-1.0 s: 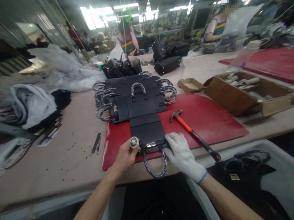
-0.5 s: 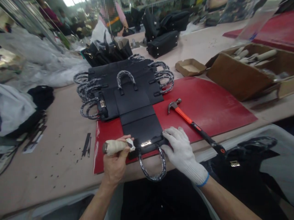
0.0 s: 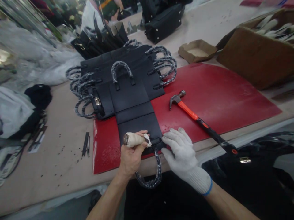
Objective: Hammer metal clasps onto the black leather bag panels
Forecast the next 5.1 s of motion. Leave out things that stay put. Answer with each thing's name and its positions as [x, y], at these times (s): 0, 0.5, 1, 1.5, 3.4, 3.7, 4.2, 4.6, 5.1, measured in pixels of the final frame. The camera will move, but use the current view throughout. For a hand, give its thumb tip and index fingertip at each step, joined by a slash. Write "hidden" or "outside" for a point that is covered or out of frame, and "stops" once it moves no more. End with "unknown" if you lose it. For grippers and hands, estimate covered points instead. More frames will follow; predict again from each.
claw hammer with orange and black handle: [198, 120] [198, 120] [198, 120] [198, 120] hidden [215, 155] [196, 119] stops
white tape-wrapped pronged punch: [136, 140] [140, 139] [141, 138] [141, 136] [154, 135] [153, 135] [155, 136] [119, 129] [66, 150]
left hand: [147, 140]/[144, 137] [150, 140]/[147, 136] [151, 140]/[148, 136] [150, 139]/[150, 135] [155, 141]/[156, 142] [156, 142]/[156, 142] [156, 142]/[156, 139] [124, 128]/[129, 127] [67, 155]/[67, 160]
right hand: [164, 146]/[162, 140] [166, 146]/[162, 141] [166, 147]/[162, 140] [173, 148]/[168, 142] unknown

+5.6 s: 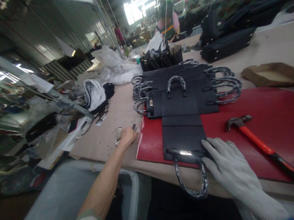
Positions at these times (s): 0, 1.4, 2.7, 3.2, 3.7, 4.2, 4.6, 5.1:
flat dark metal chisel punch: [134, 128] [155, 133] [151, 137] [151, 137] [151, 136] [149, 135] [152, 140] [145, 144]
left hand: [138, 133]/[135, 135] [160, 144]/[160, 143] [168, 157]/[175, 156] [148, 130]/[145, 132] [153, 136]/[151, 139] [153, 136]/[149, 136] [155, 142]/[147, 134] [152, 144]/[148, 141]
right hand: [208, 155]/[205, 142] [208, 157]/[198, 150] [208, 162]/[198, 154] [200, 160]/[195, 146] stops

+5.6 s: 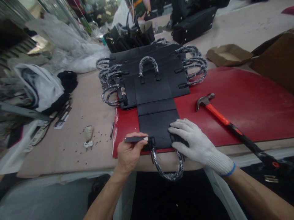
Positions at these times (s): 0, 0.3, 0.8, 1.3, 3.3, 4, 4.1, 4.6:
claw hammer with orange and black handle: [228, 123] [228, 123] [228, 123] [228, 123] [215, 164] [216, 123] [210, 120] [210, 124]
flat dark metal chisel punch: [136, 139] [146, 140] [149, 140] [150, 140] [156, 137] [157, 136] [158, 134] [151, 137]
left hand: [143, 139]/[141, 136] [155, 139]/[153, 137] [158, 140]/[154, 138] [158, 140]/[156, 138] [161, 138]/[162, 138] [161, 139]/[162, 136] [160, 139]/[162, 136] [156, 139]/[159, 137]
right hand: [173, 141]/[168, 131] [173, 142]/[169, 131] [175, 142]/[169, 131] [175, 142]/[169, 132] [245, 177]/[249, 179] [222, 131]/[223, 128] [203, 133]/[204, 124] [173, 142]/[170, 126]

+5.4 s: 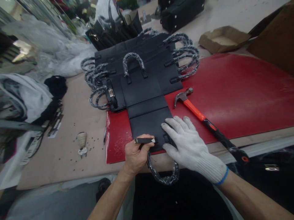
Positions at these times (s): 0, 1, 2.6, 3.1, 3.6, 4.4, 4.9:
claw hammer with orange and black handle: [204, 120] [204, 120] [211, 164] [281, 134] [210, 120] [203, 122] [203, 122]
flat dark metal chisel punch: [145, 141] [149, 140] [154, 137] [154, 135] [156, 134] [90, 126] [90, 132]
left hand: [151, 141]/[152, 138] [153, 140]/[155, 138] [156, 139]/[158, 138] [156, 140]/[159, 138] [158, 139]/[160, 136] [101, 127]/[103, 125] [101, 130]/[101, 133]
right hand: [167, 142]/[163, 125] [166, 142]/[163, 125] [219, 174]/[236, 183] [257, 184]/[244, 175] [216, 124]/[216, 127] [165, 140]/[160, 127] [165, 142]/[160, 127]

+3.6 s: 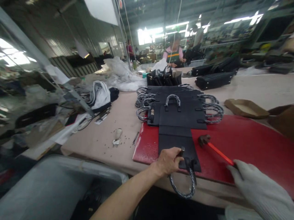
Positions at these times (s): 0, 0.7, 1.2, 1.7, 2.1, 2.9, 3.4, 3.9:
claw hammer with orange and black handle: [227, 160] [221, 160] stops
flat dark metal chisel punch: [182, 152] [138, 127] [133, 131] [129, 134] [126, 136] stops
thin round metal hole punch: [136, 138] [136, 138] [136, 138] [153, 142] [174, 148] [175, 148] [177, 149] [180, 153]
left hand: [181, 158]/[183, 156] [142, 131]/[141, 130] [134, 134]/[131, 136] unknown
right hand: [232, 163]/[232, 168] [186, 161]/[184, 149] [186, 163]/[183, 150] [185, 163]/[183, 150] [185, 163]/[183, 150] [185, 163]/[183, 150] [186, 163]/[185, 151] [228, 169]/[227, 158]

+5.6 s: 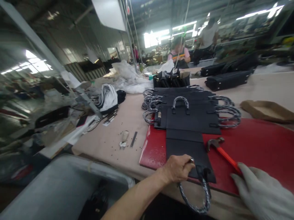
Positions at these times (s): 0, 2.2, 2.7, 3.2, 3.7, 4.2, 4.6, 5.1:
claw hammer with orange and black handle: hidden hidden [221, 162] [241, 163] [268, 179] [268, 180] [262, 178] [260, 176]
thin round metal hole punch: [191, 161] [139, 141] stops
black leather bag panel with handles: [184, 135] outside hidden hidden hidden hidden hidden hidden
black leather bag panel with handles: [163, 117] [163, 117] [163, 117] [163, 117] [163, 117] [186, 136] [187, 125] [172, 121]
black leather bag panel with handles: hidden hidden hidden hidden hidden [193, 133] [199, 119] [194, 117]
left hand: [192, 165]/[192, 166] outside unknown

